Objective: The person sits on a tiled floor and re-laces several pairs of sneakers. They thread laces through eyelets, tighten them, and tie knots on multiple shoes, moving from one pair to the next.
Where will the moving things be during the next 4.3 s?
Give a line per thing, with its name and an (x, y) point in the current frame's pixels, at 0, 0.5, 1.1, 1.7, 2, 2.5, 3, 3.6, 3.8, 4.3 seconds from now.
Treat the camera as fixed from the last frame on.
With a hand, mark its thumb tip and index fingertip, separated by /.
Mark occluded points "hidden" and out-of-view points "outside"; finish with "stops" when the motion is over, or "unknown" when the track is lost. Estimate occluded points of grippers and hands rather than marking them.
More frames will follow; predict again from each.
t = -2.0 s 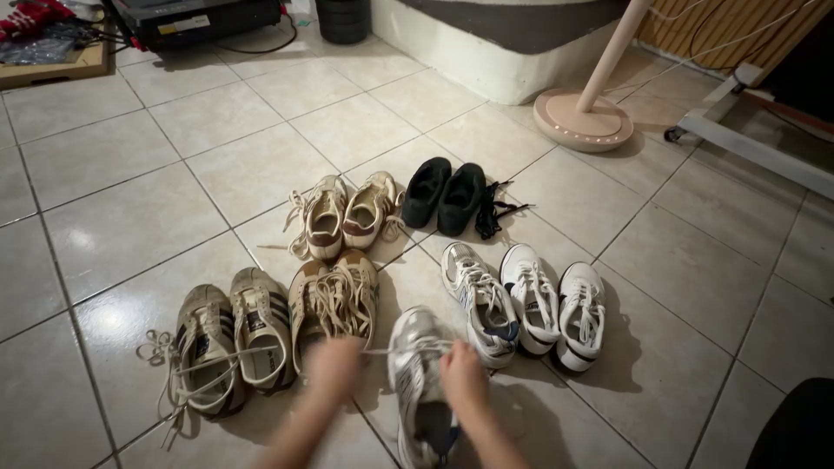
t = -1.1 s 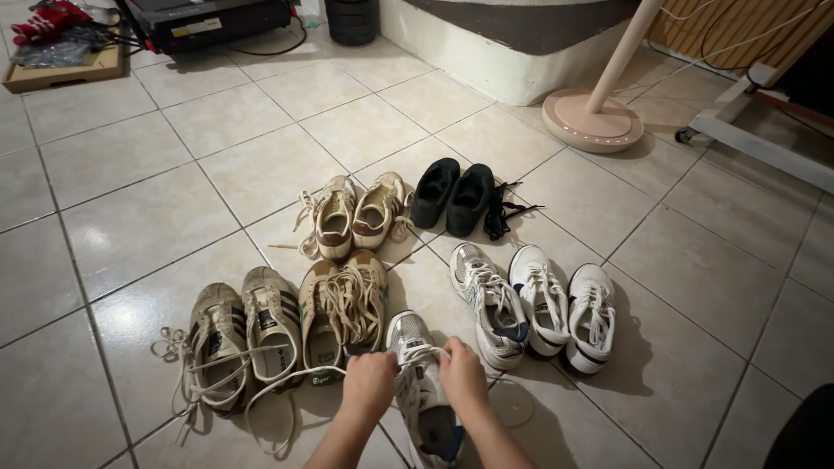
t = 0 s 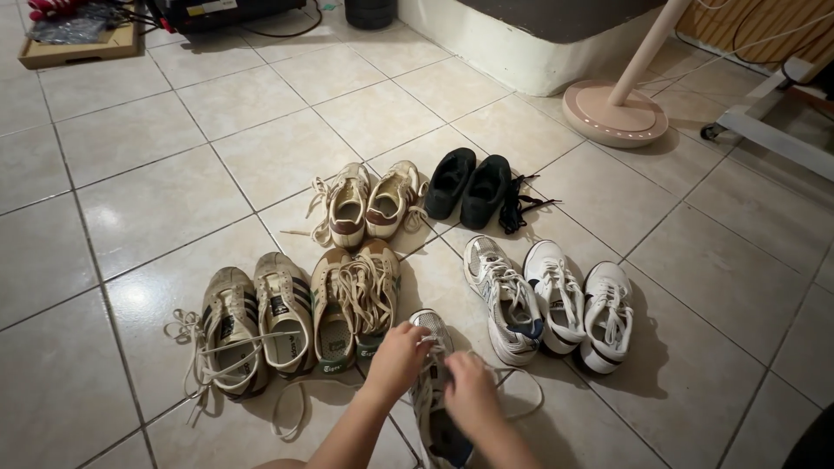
white shoelace: (431, 347) (435, 352) (434, 353) (429, 353) (432, 353) (431, 359) (434, 357) (436, 362) (438, 363) (444, 360)
left hand: (428, 344)/(424, 341) (421, 349)/(423, 345) (421, 354)/(426, 349) (424, 361)/(417, 353) (425, 363)/(419, 355) (427, 363)/(420, 357) (429, 357)/(421, 352) (431, 371)/(419, 371) (431, 372)/(424, 374) (429, 380)/(423, 382)
right hand: (451, 380)/(446, 363) (446, 394)/(438, 372) (445, 358)/(446, 352) (433, 358)/(434, 349) (438, 357)/(440, 348) (441, 365)/(442, 356) (439, 361)/(444, 354) (442, 376)/(456, 359) (450, 379)/(458, 361) (458, 365)/(460, 361)

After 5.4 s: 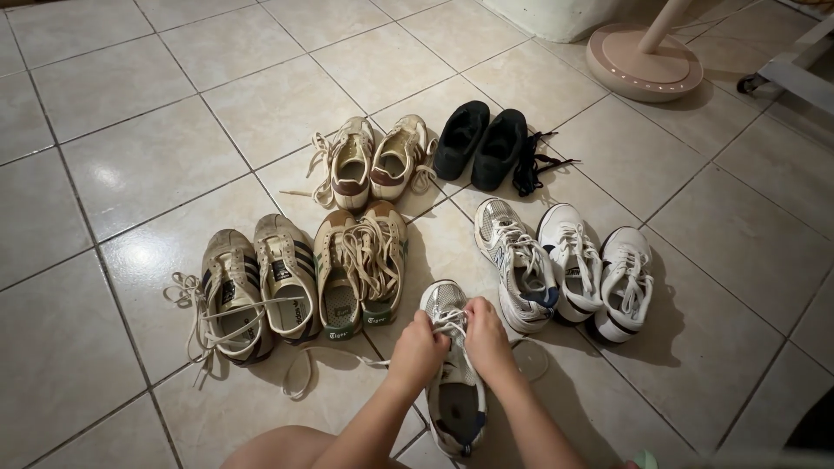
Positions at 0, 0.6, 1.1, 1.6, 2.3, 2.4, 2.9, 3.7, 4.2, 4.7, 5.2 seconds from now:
white and silver running sneaker: (451, 367) (456, 373) (461, 376) (457, 376) (454, 379) (455, 377) (450, 377) (450, 385) (446, 383) (452, 384) (458, 388)
white shoelace: (450, 323) (458, 327) (455, 333) (461, 331) (470, 329) (474, 327) (464, 340) (469, 334) (453, 332) (468, 327) (468, 330)
left hand: (438, 333)/(427, 328) (454, 340)/(443, 338) (423, 348)/(422, 352) (442, 334)/(435, 331) (446, 336)/(431, 331) (444, 335)/(431, 331) (435, 344)/(431, 350) (424, 350)/(419, 333) (433, 360)/(415, 344) (453, 371)/(454, 355) (445, 367)/(456, 345)
right hand: (470, 314)/(470, 310) (466, 337)/(470, 313) (469, 336)/(473, 321) (468, 333)/(476, 331) (506, 324)/(497, 325) (508, 324)/(500, 324) (495, 325)/(491, 329) (544, 308)/(542, 329) (468, 354)/(470, 344) (473, 359)/(475, 333) (530, 334)/(520, 344)

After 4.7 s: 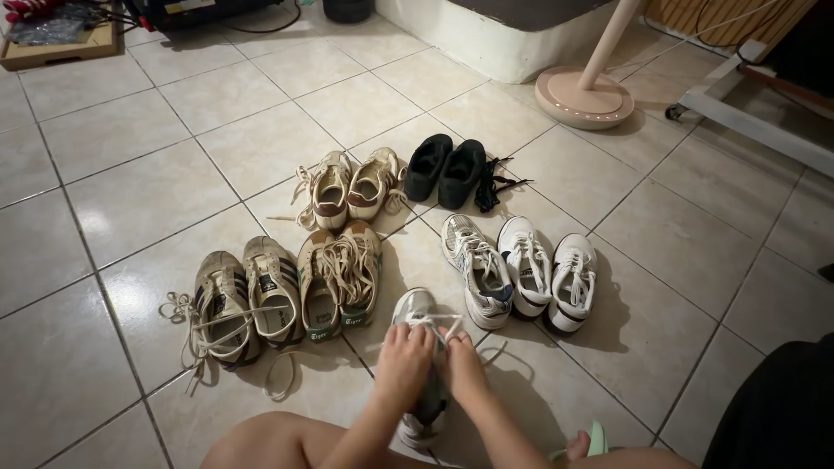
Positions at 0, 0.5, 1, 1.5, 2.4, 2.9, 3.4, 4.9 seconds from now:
white and silver running sneaker: (421, 367) (423, 364) (423, 348) (424, 337) (421, 342) (414, 350) (418, 352) (420, 360)
white shoelace: (437, 322) (431, 317) (419, 319) (423, 320) (427, 306) (434, 264) (431, 290) (436, 305)
left hand: (421, 356)/(421, 341) (413, 350)/(421, 331) (411, 348)/(417, 334) (420, 327)/(412, 326) (400, 301)/(394, 308) (372, 249)/(381, 253) (421, 348)/(424, 328) (425, 342)/(423, 330)
right hand: (442, 350)/(443, 327) (482, 315)/(475, 325) (456, 326)/(454, 308) (434, 330)/(439, 327) (454, 300)/(453, 313) (508, 288)/(503, 301) (473, 308)/(465, 306) (440, 325)/(442, 316)

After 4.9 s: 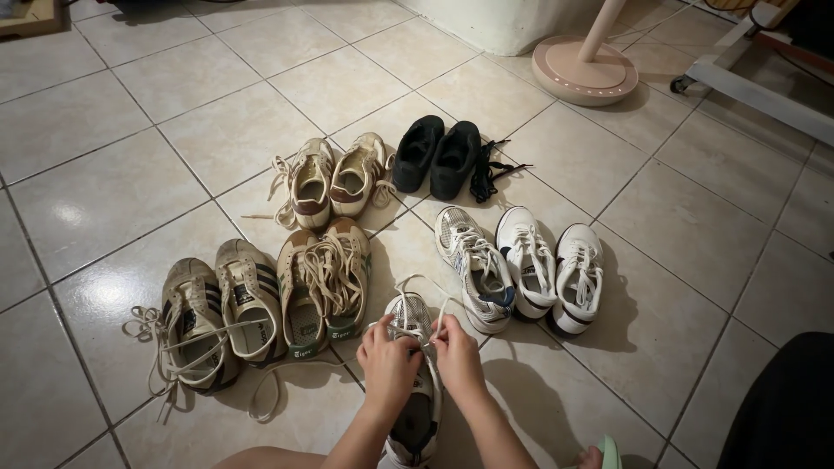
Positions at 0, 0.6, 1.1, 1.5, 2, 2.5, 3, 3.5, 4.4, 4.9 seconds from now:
white and silver running sneaker: (413, 378) (410, 375) (408, 376) (405, 375) (414, 368) (416, 368) (416, 368) (416, 368) (416, 361) (414, 361)
white shoelace: (430, 315) (434, 321) (359, 357) (388, 336) (387, 322) (391, 309) (407, 295) (418, 292) (427, 313) (427, 313)
left hand: (419, 357)/(416, 343) (412, 348)/(413, 341) (103, 450)/(101, 449) (354, 341)/(359, 326) (291, 221)/(312, 235) (341, 308)/(344, 328) (342, 352)/(347, 350) (381, 322)/(377, 314) (394, 334)/(395, 327) (391, 340)/(394, 329)
right hand: (435, 338)/(438, 328) (427, 360)/(434, 341) (433, 349)/(436, 334) (429, 345)/(429, 328) (429, 354)/(421, 351) (406, 291)/(407, 275) (466, 252)/(473, 262) (459, 283)/(470, 277) (404, 347)/(411, 335) (403, 343)/(413, 337)

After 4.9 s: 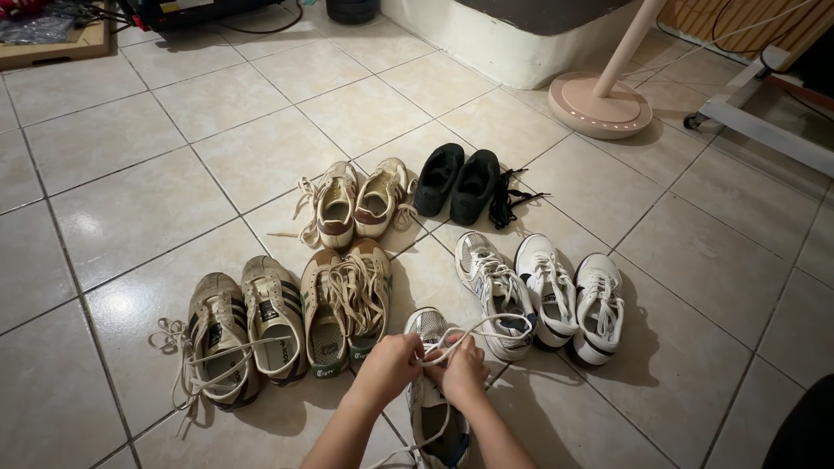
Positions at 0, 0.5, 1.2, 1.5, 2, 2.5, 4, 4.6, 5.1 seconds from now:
white shoelace: (450, 339) (447, 336) (427, 358) (449, 348) (442, 349) (437, 351) (448, 300) (429, 338) (433, 339)
left hand: (415, 363)/(418, 353) (429, 364)/(416, 350) (430, 368)/(412, 350) (425, 360)/(414, 351) (445, 377)/(431, 365) (407, 355)/(403, 360) (423, 295)/(430, 291) (380, 330)/(393, 332) (433, 371)/(428, 367)
right hand: (424, 368)/(434, 362) (441, 365)/(442, 361) (447, 368)/(443, 356) (511, 336)/(509, 329) (462, 362)/(466, 344) (478, 349)/(480, 350) (484, 311)/(484, 331) (467, 340)/(455, 336) (454, 356)/(448, 355)

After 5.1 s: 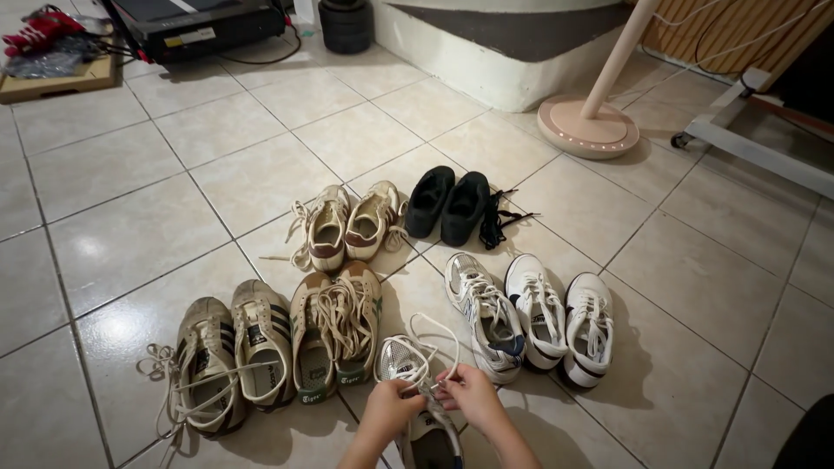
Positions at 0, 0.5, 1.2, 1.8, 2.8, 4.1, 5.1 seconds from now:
white and silver running sneaker: (417, 406) (423, 412) (425, 411) (429, 419) (424, 433) (425, 425) (431, 422)
white shoelace: (424, 365) (422, 366) (418, 362) (425, 373) (409, 375) (413, 384) (428, 386)
left hand: (423, 398)/(418, 394) (424, 400)/(427, 390) (432, 397)/(427, 390) (405, 387)/(410, 387) (414, 401)/(412, 395) (399, 405)/(399, 401) (400, 359)/(402, 363)
right hand: (446, 381)/(439, 381) (440, 388)/(437, 387) (441, 394)/(438, 389) (448, 398)/(458, 380) (415, 390)/(408, 394) (418, 414)/(414, 408) (541, 399)/(536, 394)

